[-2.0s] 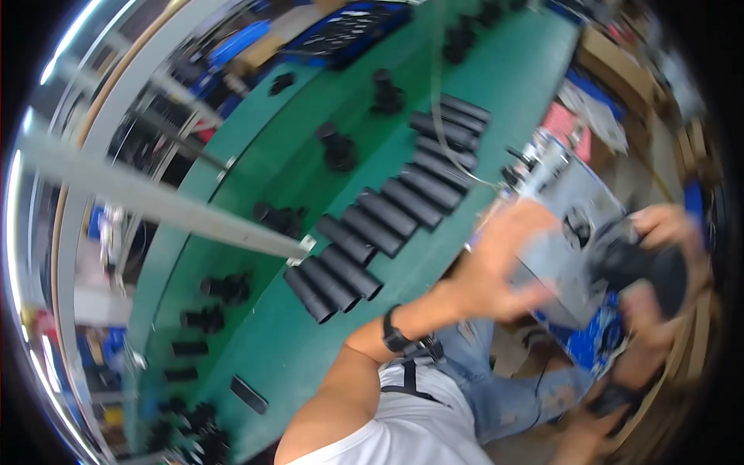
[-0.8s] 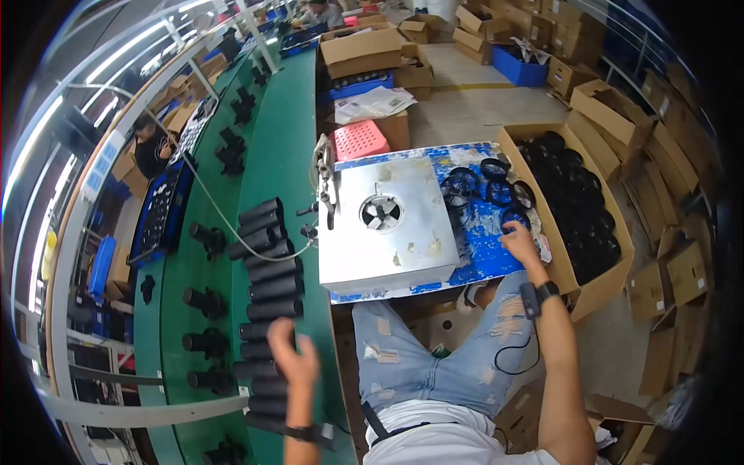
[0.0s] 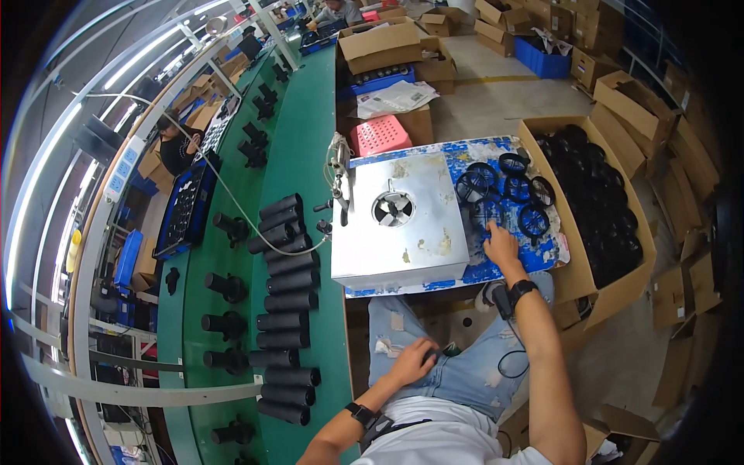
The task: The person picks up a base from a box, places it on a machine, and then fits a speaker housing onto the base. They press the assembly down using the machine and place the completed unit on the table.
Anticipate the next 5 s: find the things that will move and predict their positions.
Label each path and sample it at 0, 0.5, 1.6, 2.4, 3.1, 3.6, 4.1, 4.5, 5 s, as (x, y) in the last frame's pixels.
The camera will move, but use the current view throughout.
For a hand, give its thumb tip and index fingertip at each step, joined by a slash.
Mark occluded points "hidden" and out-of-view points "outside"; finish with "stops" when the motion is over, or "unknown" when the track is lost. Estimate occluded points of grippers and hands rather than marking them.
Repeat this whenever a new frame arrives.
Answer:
black ring-shaped base: (486, 216) (482, 227) (483, 327) (451, 312) (407, 230) (403, 207) stops
left hand: (433, 356)/(434, 348) (439, 351)/(440, 344) (477, 318)/(482, 312) (448, 314)/(440, 294) (401, 232)/(384, 205) (389, 213)/(385, 188) (398, 203)/(394, 181) (393, 214)/(380, 198) (413, 217)/(379, 192)
right hand: (487, 241)/(489, 227) (481, 254)/(487, 239) (481, 341)/(477, 317) (452, 316)/(459, 294) (411, 234)/(412, 218) (408, 211)/(409, 192) (408, 209)/(419, 186) (407, 225)/(414, 186) (429, 192)/(423, 172)

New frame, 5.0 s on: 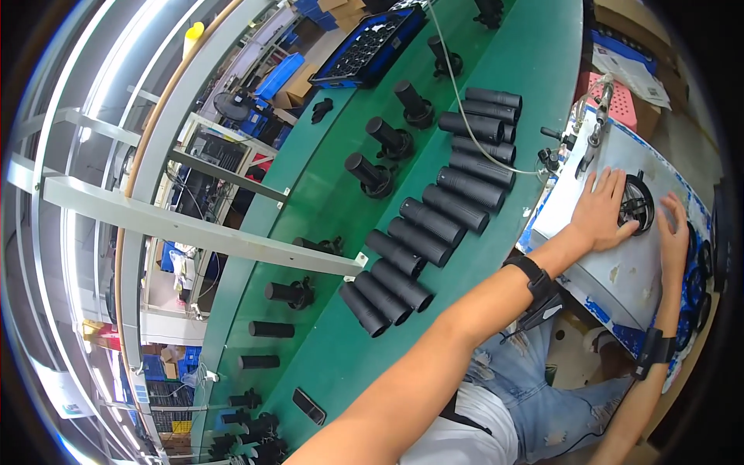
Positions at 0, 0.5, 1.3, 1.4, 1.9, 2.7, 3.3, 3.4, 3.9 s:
black ring-shaped base: (631, 205) (628, 201) (631, 203) (631, 204) (631, 208) (631, 205) (628, 203) (622, 200) (617, 199)
left hand: (632, 229)/(617, 171) (632, 239)/(614, 172) (632, 243)/(616, 175) (632, 244)/(617, 176) (616, 237)/(613, 175) (558, 127)/(553, 118) (544, 112)/(540, 108) (576, 151)/(579, 143) (610, 231)/(606, 212)
right hand: (657, 217)/(662, 192) (640, 217)/(643, 220) (640, 210)/(643, 209) (639, 211)/(642, 211) (622, 234)/(646, 201) (610, 224)/(646, 196) (615, 204)/(637, 186) (620, 201)/(633, 186) (620, 204)/(631, 197)

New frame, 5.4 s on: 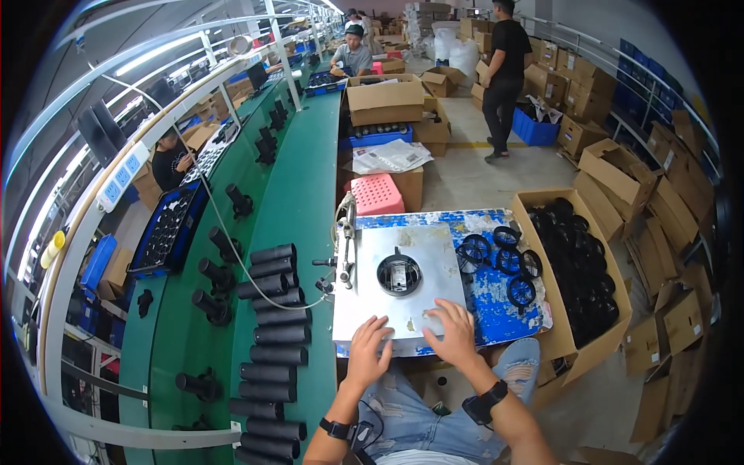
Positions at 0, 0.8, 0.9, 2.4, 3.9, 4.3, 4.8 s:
black cylindrical speaker housing: outside outside outside (334, 451) (467, 365) (475, 341) (475, 342)
left hand: (385, 339)/(386, 328) (258, 352)/(256, 349) (251, 358)/(249, 356) (324, 444)/(298, 410) (440, 377)/(444, 359) (458, 382)/(447, 347) (453, 377)/(432, 341)
right hand: (428, 328)/(432, 312) (443, 296)/(439, 283) (442, 295)/(439, 282) (398, 376)/(384, 361) (516, 355)/(497, 319) (529, 321)/(508, 292) (530, 330)/(515, 294)

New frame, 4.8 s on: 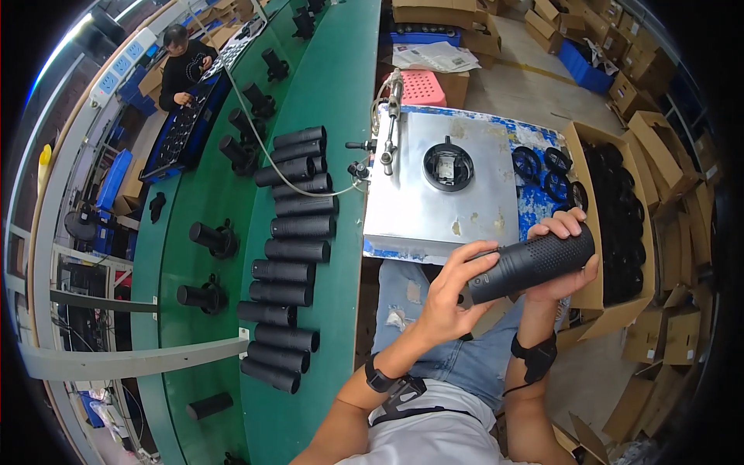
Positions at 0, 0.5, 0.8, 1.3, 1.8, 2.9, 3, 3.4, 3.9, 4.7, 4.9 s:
black ring-shaped base: (448, 166) (448, 166) (448, 166) (448, 166) (448, 166) (448, 166) (448, 166) (448, 166) (448, 166) (556, 80) (429, 278)
black cylindrical speaker housing: (530, 263) (509, 194) (468, 142) (457, 148) (463, 147) (462, 149) (463, 152) (457, 149) (453, 156) (608, 64) (444, 254)
left hand: (500, 300)/(489, 249) (450, 219)/(440, 194) (423, 205)/(416, 191) (423, 206)/(418, 194) (426, 205)/(418, 197) (427, 206)/(421, 197) (426, 208)/(420, 198) (424, 205)/(417, 197) (353, 147)/(348, 144) (341, 134)/(339, 130) (433, 286)/(402, 223)
right hand: (595, 266)/(584, 219) (548, 198)/(544, 156) (469, 129)/(469, 111) (444, 144)/(445, 127) (448, 129)/(461, 127) (450, 148)/(452, 130) (451, 147)/(452, 130) (448, 149)/(447, 127) (439, 161)/(444, 143) (615, 65)/(602, 20) (439, 272)/(434, 221)

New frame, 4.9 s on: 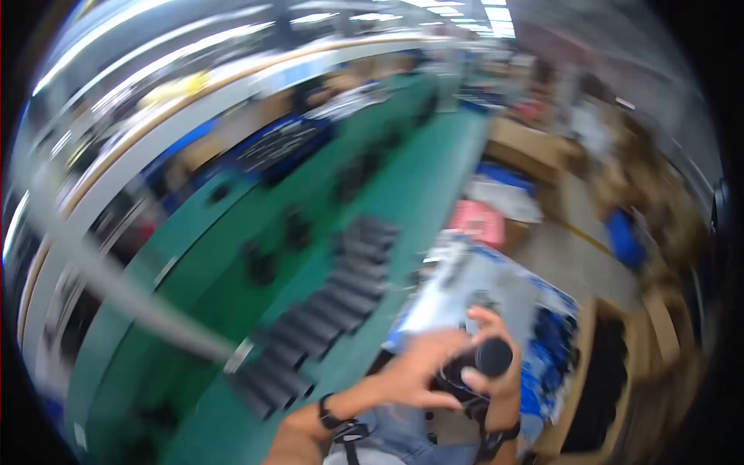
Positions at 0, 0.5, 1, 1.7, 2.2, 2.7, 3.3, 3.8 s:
black ring-shaped base: (456, 378) (245, 292) (274, 281) stops
black cylindrical speaker housing: (478, 365) (242, 275) (253, 270) (271, 262) stops
black ring-shaped base: (562, 382) (562, 382) (562, 382) (537, 387) (494, 431) (491, 392) (504, 343) (499, 315)
left hand: (457, 384)/(460, 332) (256, 269)/(233, 266) (257, 261)/(236, 251) (427, 394)/(433, 385) (497, 406)/(497, 412) (470, 370)/(478, 382) (494, 348)/(502, 312) (494, 318)/(493, 296)
right hand: (475, 374)/(487, 340) (461, 406)/(459, 395) (524, 398)/(527, 395) (525, 398)/(534, 393) (532, 433)/(521, 413) (511, 415)/(510, 385) (501, 350)/(512, 331) (497, 321)/(504, 309)

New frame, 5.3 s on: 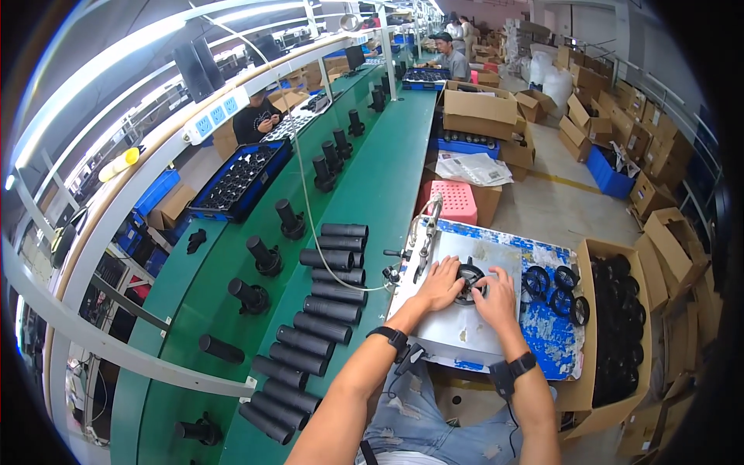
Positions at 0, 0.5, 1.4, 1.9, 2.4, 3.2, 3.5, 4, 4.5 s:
left hand: (463, 283)/(456, 262) (467, 280)/(458, 263) (376, 244)/(371, 246) (380, 230)/(375, 228) (463, 308)/(459, 294) (471, 306)/(459, 298) (472, 304)/(461, 294) (473, 303)/(461, 298) (389, 382)/(390, 371)
right hand: (471, 293)/(481, 281) (470, 293)/(473, 290) (451, 301)/(476, 265) (455, 297)/(479, 264) (476, 283)/(481, 274) (476, 282)/(483, 272) (473, 282)/(482, 272) (477, 281)/(482, 274) (478, 336)/(484, 324)

